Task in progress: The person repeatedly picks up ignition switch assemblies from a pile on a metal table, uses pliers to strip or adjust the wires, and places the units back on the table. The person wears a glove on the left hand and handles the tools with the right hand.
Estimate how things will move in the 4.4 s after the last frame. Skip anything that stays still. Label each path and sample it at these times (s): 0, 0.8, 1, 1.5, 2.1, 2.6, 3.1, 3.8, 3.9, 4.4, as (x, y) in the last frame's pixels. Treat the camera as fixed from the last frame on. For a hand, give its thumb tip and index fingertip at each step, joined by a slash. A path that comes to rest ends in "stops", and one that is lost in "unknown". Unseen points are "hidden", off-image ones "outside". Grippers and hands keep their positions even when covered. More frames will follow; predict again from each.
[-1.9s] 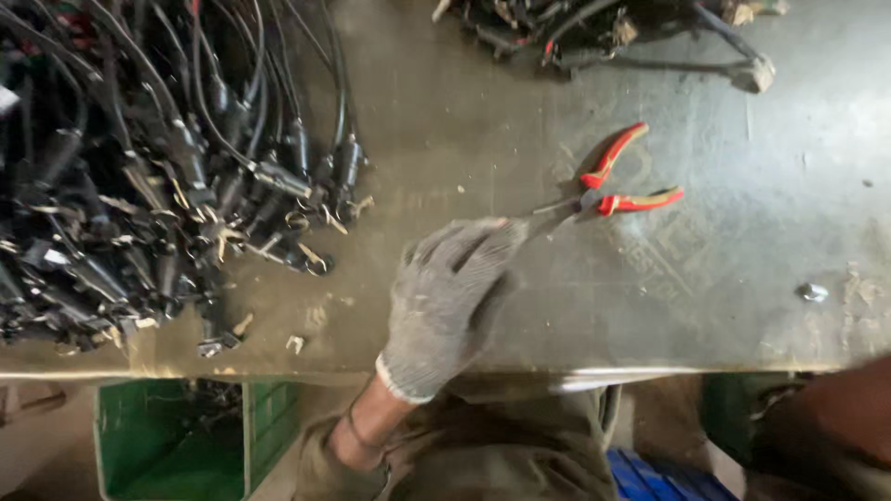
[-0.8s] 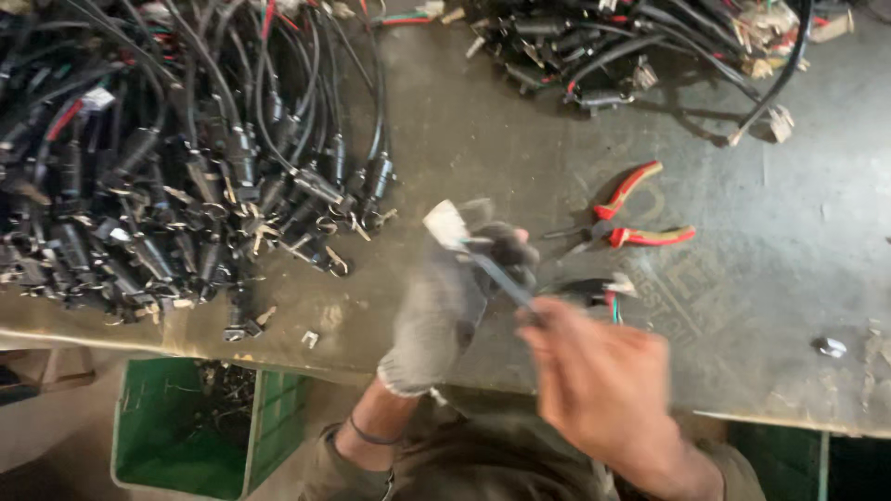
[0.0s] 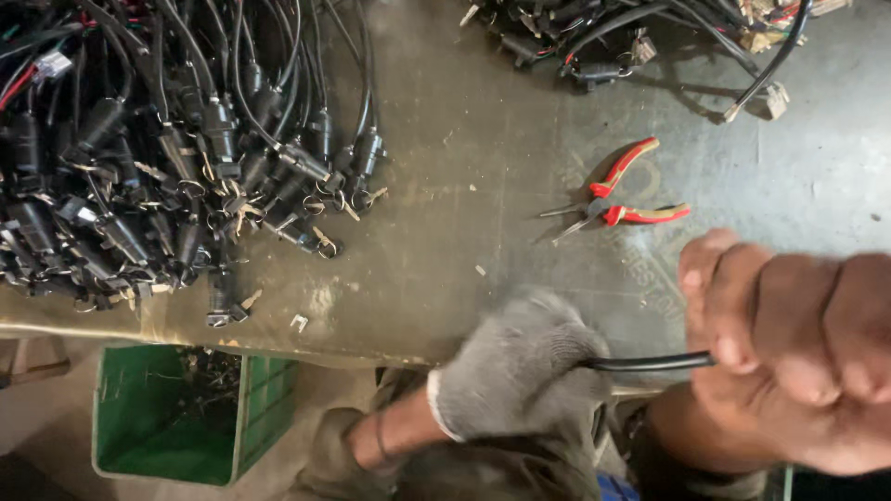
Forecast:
red and yellow needle-nose pliers: (607, 206) (607, 206) (607, 206) (607, 206) (607, 206) (607, 206) (613, 214) (564, 283) (566, 290) (554, 285)
black ignition switch with cable: (620, 363) (475, 294) (472, 306) (477, 264) (496, 265) (498, 252) (498, 224) (557, 266) (561, 267) (536, 253)
left hand: (591, 388)/(588, 359) (521, 305)/(512, 278) (526, 312)/(514, 288) (530, 293)/(508, 246) (529, 317)/(549, 280) (524, 302)/(533, 299) (490, 279)/(506, 251) (543, 313)/(537, 233) (540, 313)/(530, 227) (530, 306)/(511, 236)
right hand: (863, 369)/(812, 368) (549, 300)/(547, 254) (545, 299)/(542, 257) (543, 298)/(545, 264) (533, 307)/(528, 309) (532, 307)/(511, 280) (581, 243)/(608, 184) (556, 295)/(560, 259) (557, 289)/(563, 260) (542, 296)/(552, 271)

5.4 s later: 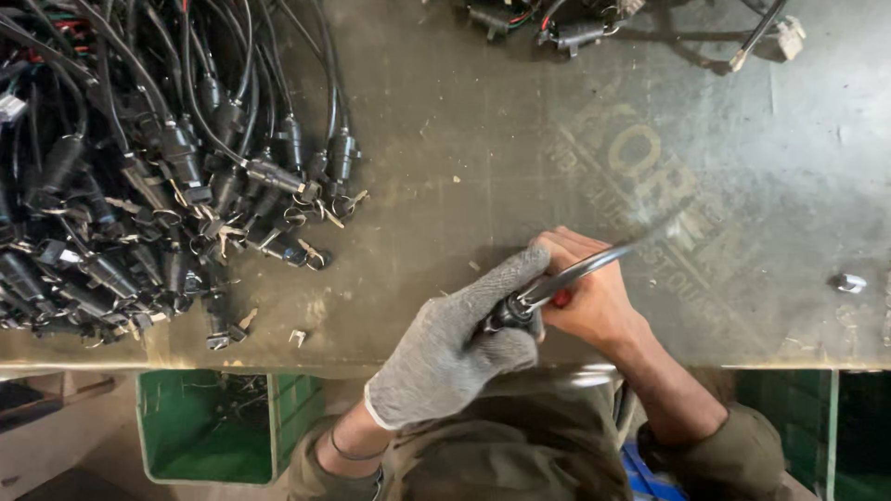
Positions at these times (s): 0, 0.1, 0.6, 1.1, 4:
red and yellow needle-nose pliers: (558, 292) (547, 281) (608, 211) stops
bunch of black ignition switches: (592, 14) (592, 14) (592, 14) hidden (665, 53)
left hand: (520, 337)/(525, 253) (519, 323)/(515, 241) (363, 225)/(275, 162) (489, 239)/(469, 171) outside
right hand: (534, 295)/(541, 264) (534, 285)/(541, 254) (614, 45)/outside unknown

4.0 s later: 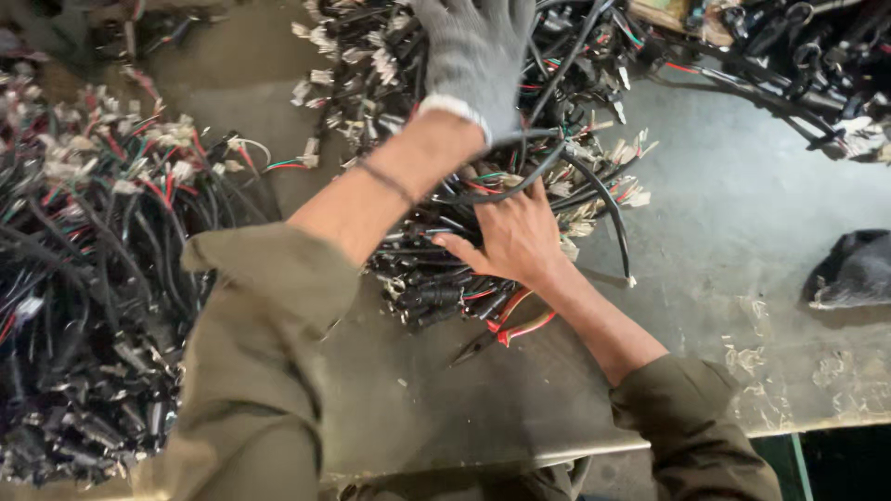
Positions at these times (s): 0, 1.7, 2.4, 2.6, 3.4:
red and yellow needle-nose pliers: (504, 328) (504, 328) (504, 328) (504, 328) (529, 413)
bunch of black ignition switches: (487, 244) (488, 226) (473, 219) stops
black ignition switch with cable: hidden hidden (463, 167) (320, 181) (404, 436)
left hand: (538, 115)/outside (446, 185)/(433, 99) (435, 193)/(419, 159) (325, 205)/(293, 177) (398, 491)/(363, 429)
right hand: (439, 241)/(469, 172) (448, 244)/(452, 166) (487, 164)/(483, 174) (460, 213)/(464, 217) (473, 423)/(471, 402)

